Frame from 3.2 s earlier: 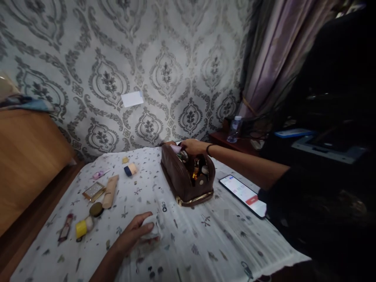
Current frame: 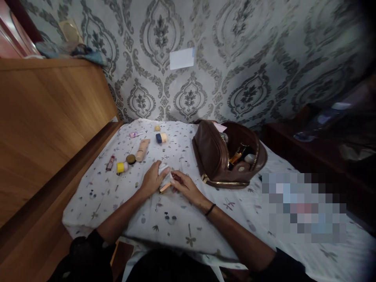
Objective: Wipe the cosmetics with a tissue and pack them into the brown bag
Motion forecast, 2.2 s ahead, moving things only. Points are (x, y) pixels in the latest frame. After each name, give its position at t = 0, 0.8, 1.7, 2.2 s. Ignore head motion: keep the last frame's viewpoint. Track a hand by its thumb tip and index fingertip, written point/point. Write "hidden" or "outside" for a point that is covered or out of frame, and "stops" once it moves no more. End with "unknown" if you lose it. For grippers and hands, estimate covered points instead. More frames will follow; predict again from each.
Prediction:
white tissue: (164, 172) (163, 176) (154, 168) (180, 191)
glittery gold makeup palette: (166, 186) (169, 167) (165, 182) (160, 175)
left hand: (167, 167)/(164, 166) (169, 173)/(162, 158) (150, 162)/(153, 160) (178, 187)/(185, 182)
right hand: (169, 180)/(168, 179) (176, 173)/(174, 168) (171, 185)/(168, 177) (176, 189)/(169, 182)

